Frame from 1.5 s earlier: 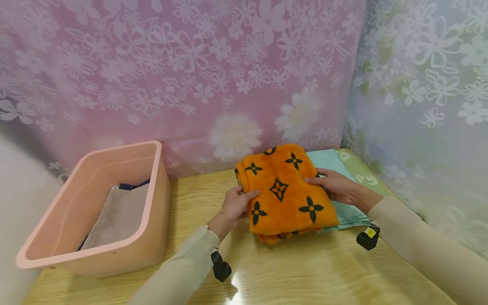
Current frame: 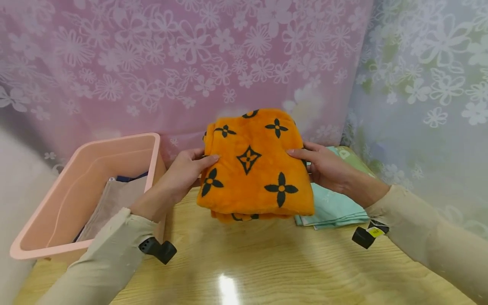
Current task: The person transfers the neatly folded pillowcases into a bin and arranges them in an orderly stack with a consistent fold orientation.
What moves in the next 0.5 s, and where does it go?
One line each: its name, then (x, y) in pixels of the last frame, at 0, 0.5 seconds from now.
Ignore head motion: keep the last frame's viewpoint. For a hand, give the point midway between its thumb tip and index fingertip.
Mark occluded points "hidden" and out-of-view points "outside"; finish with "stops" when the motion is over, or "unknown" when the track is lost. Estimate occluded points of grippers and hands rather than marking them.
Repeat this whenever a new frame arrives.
orange pillowcase with black flower pattern: (252, 163) (230, 158)
left hand: (225, 154) (204, 146)
right hand: (293, 147) (272, 142)

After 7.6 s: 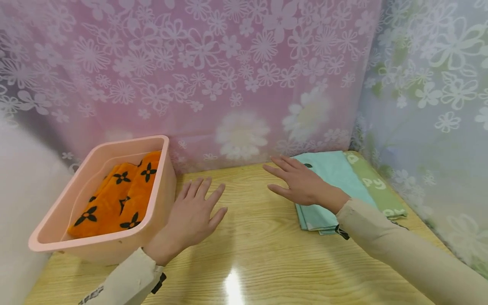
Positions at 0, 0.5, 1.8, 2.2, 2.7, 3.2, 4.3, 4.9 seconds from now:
left hand: (228, 195) (246, 200) (283, 194) (287, 190) (291, 185) (304, 188) (309, 193) (306, 191)
right hand: (272, 177) (306, 177) (352, 176) (357, 172) (360, 173) (364, 177) (360, 181) (361, 175)

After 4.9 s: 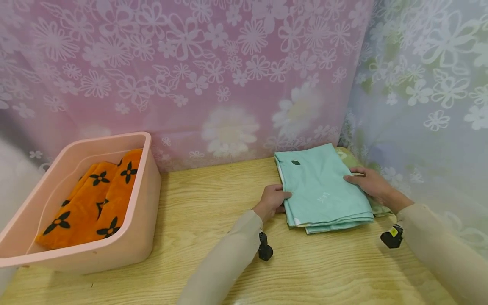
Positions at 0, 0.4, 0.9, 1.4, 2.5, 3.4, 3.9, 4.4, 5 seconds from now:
mint green pillowcase: (320, 186) (315, 184) (304, 180) (291, 176) (238, 166) (166, 168) (118, 173) (82, 179) (64, 188)
left hand: (296, 190) (288, 188) (273, 179) (259, 171) (208, 157) (147, 148) (100, 153) (67, 164) (48, 174)
right hand: (350, 172) (346, 165) (337, 157) (327, 153) (280, 137) (212, 130) (174, 135) (147, 144) (135, 155)

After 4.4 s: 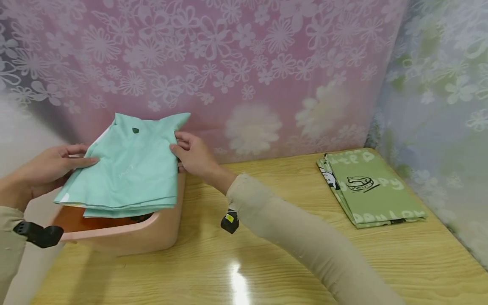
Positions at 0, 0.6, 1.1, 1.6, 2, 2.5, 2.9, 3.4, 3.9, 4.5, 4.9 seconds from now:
mint green pillowcase: (130, 167) (114, 173) (115, 176) (116, 178) (130, 191) stops
left hand: (107, 156) (92, 164) (92, 170) (93, 172) (98, 164) (128, 160) (149, 160) (184, 172) (216, 187) (242, 198) (252, 198)
right hand: (177, 139) (165, 149) (163, 152) (163, 154) (170, 154) (196, 149) (216, 145) (245, 166) (280, 174) (310, 180) (328, 183)

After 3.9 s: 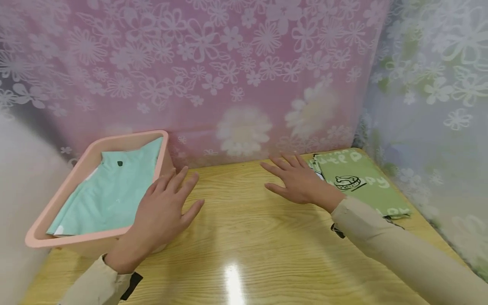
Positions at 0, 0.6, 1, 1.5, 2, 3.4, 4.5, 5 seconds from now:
olive green cartoon-print pillowcase: (355, 183) (355, 183) (355, 183) (355, 183) (355, 183) (354, 186) (313, 198) (288, 205)
left hand: (205, 188) (232, 199) (242, 198) (257, 198) (269, 199) (303, 219) (263, 212) (242, 210)
right hand: (269, 175) (299, 180) (316, 182) (340, 183) (361, 179) (374, 174) (333, 186) (310, 194)

